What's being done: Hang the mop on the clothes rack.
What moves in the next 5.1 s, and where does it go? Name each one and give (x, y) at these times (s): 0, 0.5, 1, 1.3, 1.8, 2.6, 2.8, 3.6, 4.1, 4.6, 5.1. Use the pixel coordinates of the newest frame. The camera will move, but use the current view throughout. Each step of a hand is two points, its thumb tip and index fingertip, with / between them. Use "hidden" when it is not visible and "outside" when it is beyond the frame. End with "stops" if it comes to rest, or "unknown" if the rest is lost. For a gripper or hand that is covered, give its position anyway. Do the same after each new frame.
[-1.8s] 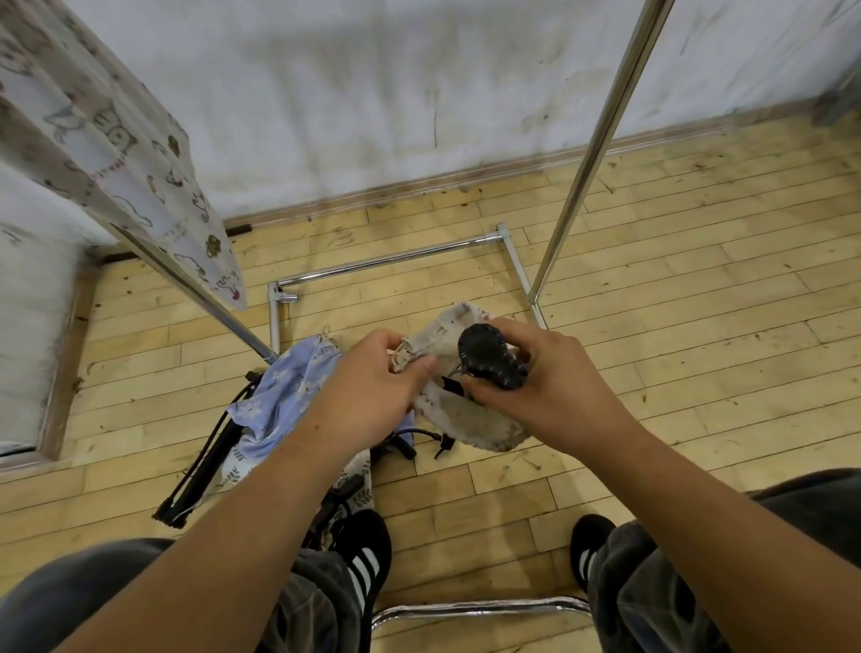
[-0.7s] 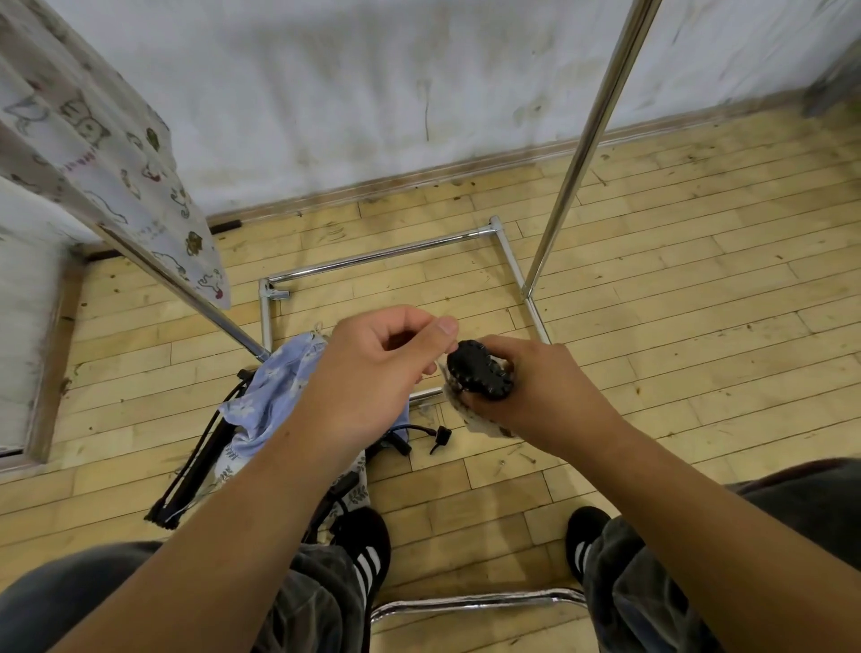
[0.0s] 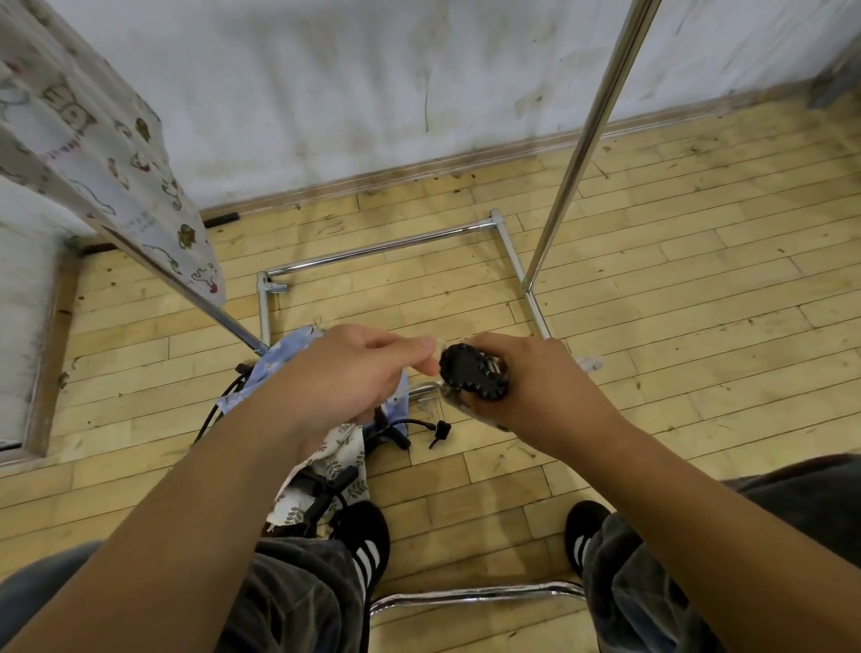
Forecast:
black hand pump: (474, 372) (472, 378) (432, 355) (431, 353) (433, 349) (441, 357) (441, 354) (438, 379) (421, 379) (455, 369) (464, 372)
cream cat-print drawstring bag: (468, 408) (472, 419) (456, 413) (458, 403) (455, 397) (457, 404) (460, 402) (452, 401) (444, 396) (474, 368) (447, 400)
left hand: (433, 327)/(440, 368) (455, 332)/(458, 299) (442, 361)/(438, 324) (439, 357)/(433, 321) (441, 355)/(433, 315) (457, 367)/(452, 333) (464, 363)/(456, 330) (439, 337)/(451, 343) (416, 319)/(431, 319) (444, 327)/(461, 321) (465, 334)/(471, 304)
right hand: (449, 391)/(452, 360) (452, 398)/(451, 370) (465, 372)/(470, 353) (486, 339)/(485, 345) (481, 333)/(493, 345) (460, 326)/(464, 344) (461, 324)/(464, 341) (457, 360)/(431, 337) (455, 354)/(443, 336) (428, 376)/(426, 314) (430, 372)/(439, 359)

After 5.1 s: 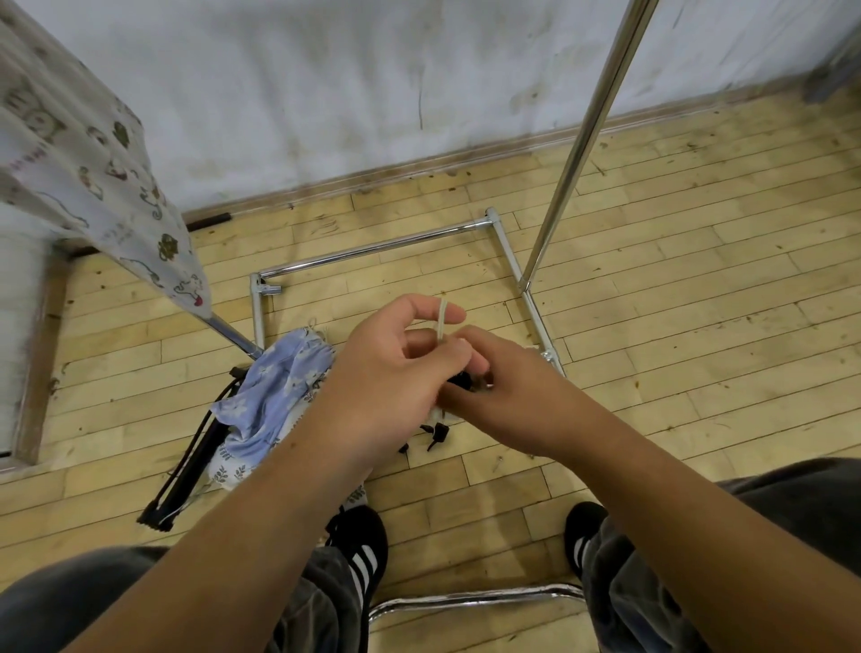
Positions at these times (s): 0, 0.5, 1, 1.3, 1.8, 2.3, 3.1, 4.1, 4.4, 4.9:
black hand pump: (461, 381) (453, 371) (450, 367) (461, 364) (451, 372) (444, 370) hidden hidden hidden hidden
cream cat-print drawstring bag: (444, 411) (477, 379) (442, 409) (453, 412) (437, 431) (463, 408) (466, 420) (446, 442) (442, 431) (435, 410)
left hand: (463, 343)/(468, 312) (473, 328)/(479, 305) (452, 314)/(461, 287) (455, 324)/(461, 296) (456, 331)/(457, 298) (445, 306)/(460, 278) (476, 327)/(484, 292) (472, 350)/(449, 410) (486, 360)/(461, 427) (451, 340)/(447, 402)
right hand: (427, 382)/(435, 367) (421, 375)/(438, 362) (439, 379)/(445, 362) (435, 366)/(428, 345) (430, 366)/(414, 345) (450, 376)/(416, 350) (434, 370)/(416, 360) (426, 421)/(427, 430) (417, 423)/(413, 424) (418, 385)/(410, 380)

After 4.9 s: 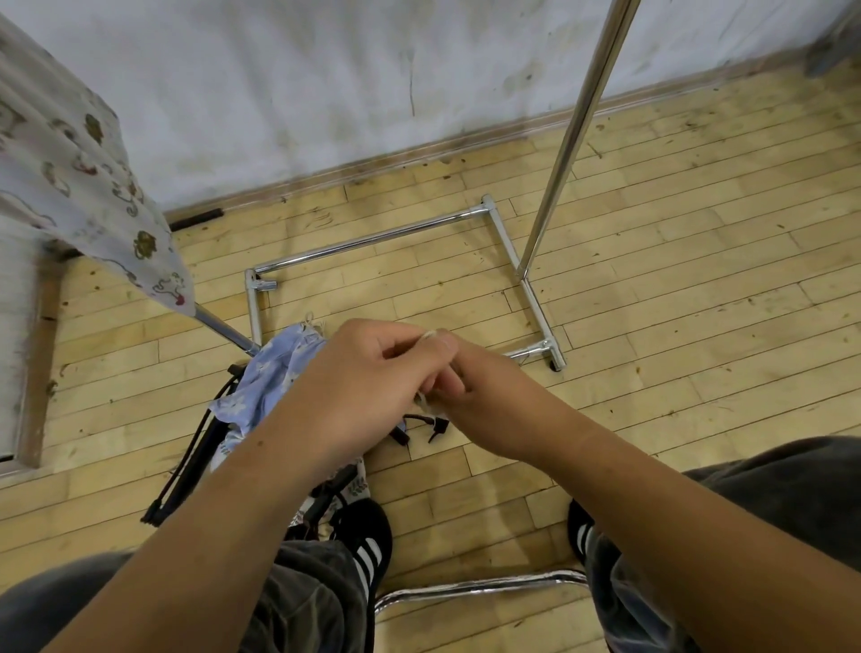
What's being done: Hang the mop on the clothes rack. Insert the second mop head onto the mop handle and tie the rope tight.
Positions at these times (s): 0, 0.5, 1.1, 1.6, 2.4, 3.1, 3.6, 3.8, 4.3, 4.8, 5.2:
cream cat-print drawstring bag: (430, 404) (428, 416) (452, 434) (472, 448) (451, 627) hidden hidden hidden hidden hidden hidden
left hand: (445, 332)/(441, 396) (439, 298)/(417, 365) (457, 320)/(432, 397) (437, 369)/(425, 395) (300, 344)/(294, 385) unknown
right hand: (413, 378)/(405, 374) (410, 382)/(407, 390) (431, 395)/(403, 388) (414, 375)/(396, 335) (401, 330)/(393, 369) unknown

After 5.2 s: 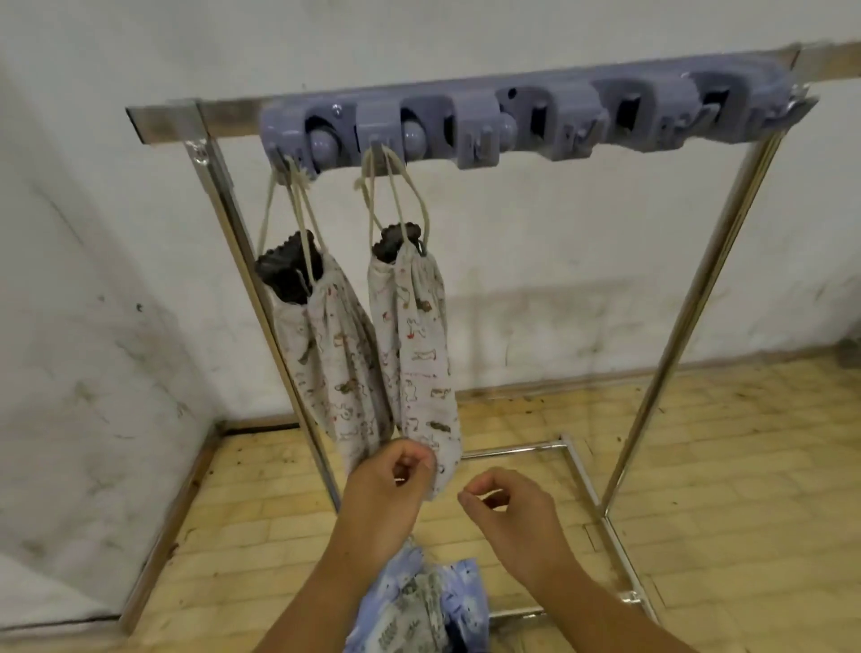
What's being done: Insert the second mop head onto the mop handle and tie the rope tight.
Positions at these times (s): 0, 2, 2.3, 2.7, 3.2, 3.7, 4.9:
blue floral drawstring bag: (383, 592) (392, 574) (400, 610) (476, 588) (603, 592) (617, 640) (604, 584)
left hand: (430, 457)/(438, 463) (387, 614)/(384, 634) (418, 596)/(397, 599) (471, 577)/(467, 575) (609, 644)/(580, 647) (581, 643)/(593, 641) (604, 600)/(619, 608)
right hand: (462, 499)/(468, 502) outside outside (552, 624)/(555, 637) (648, 519)/(619, 593) (640, 620)/(620, 606) (621, 559)/(603, 556)

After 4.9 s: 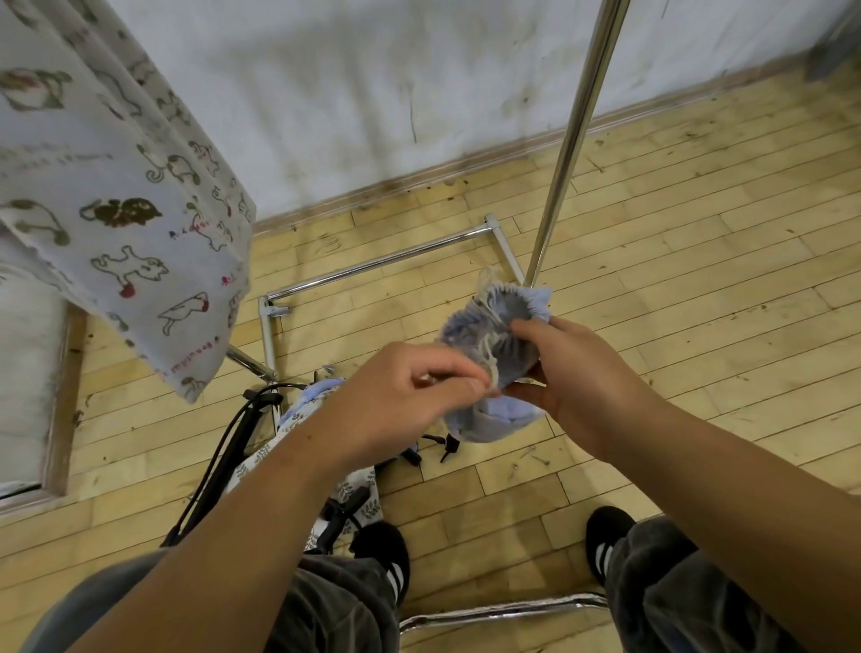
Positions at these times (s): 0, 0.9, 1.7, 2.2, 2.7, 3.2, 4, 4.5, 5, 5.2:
blue floral drawstring bag: (494, 361) (474, 371) (471, 369) (467, 381) (463, 369) (450, 380) (460, 404) stops
left hand: (479, 384)/(499, 389) (454, 353)/(475, 345) (412, 392)/(437, 299) (395, 404)/(421, 308) (395, 388)/(418, 297) (399, 380)/(413, 308) (437, 423)/(441, 376) (448, 415)/(433, 382) (456, 413)/(435, 373) (447, 422)/(432, 367)
right hand: (515, 328)/(494, 330) (505, 325)/(500, 311) (526, 395)/(491, 310) (538, 385)/(483, 310) (542, 359)/(497, 319) (523, 374)/(495, 350) (548, 458)/(547, 449) (545, 457)/(546, 458) (530, 433)/(542, 442) (518, 422)/(527, 426)

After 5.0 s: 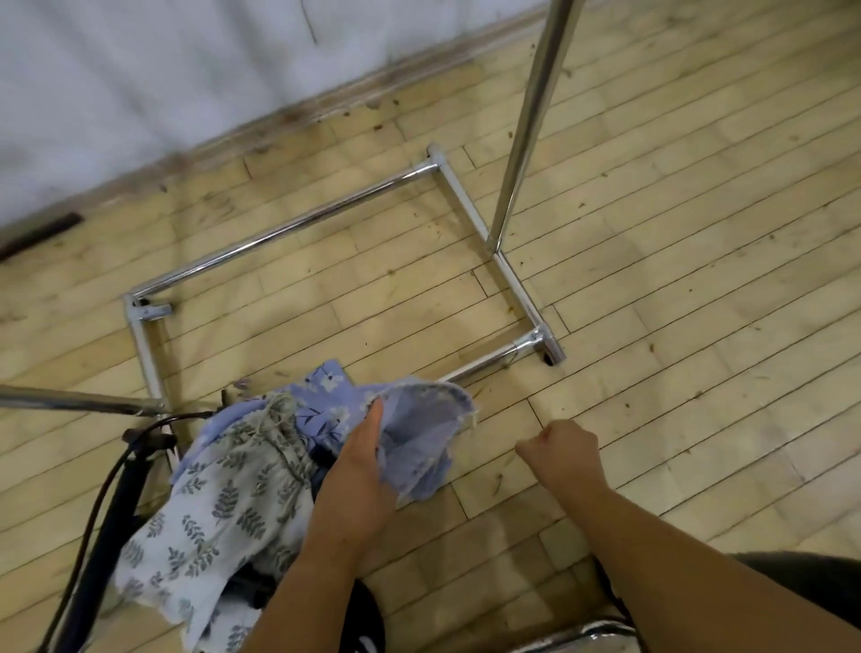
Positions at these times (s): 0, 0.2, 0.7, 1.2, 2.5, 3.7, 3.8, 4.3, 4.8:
blue floral drawstring bag: (420, 434) (419, 453) (419, 630) outside (218, 551) (235, 532) (239, 535) (285, 646) outside
black hand pump with hose: (108, 539) (108, 539) (108, 539) (108, 539) (86, 527) (132, 533) (119, 539) outside outside
left hand: (417, 452)/(380, 391) (406, 478)/(372, 398) outside/(368, 502) outside/(306, 614) (91, 580)/(75, 532) (135, 559)/(117, 549) (125, 565)/(105, 556) outside outside
right hand: (519, 445)/(536, 457) (507, 450)/(521, 456) (456, 600)/(439, 578) outside/(477, 511) (247, 578)/(224, 487) (265, 564)/(251, 486) (271, 570)/(254, 489) outside/(292, 540) outside

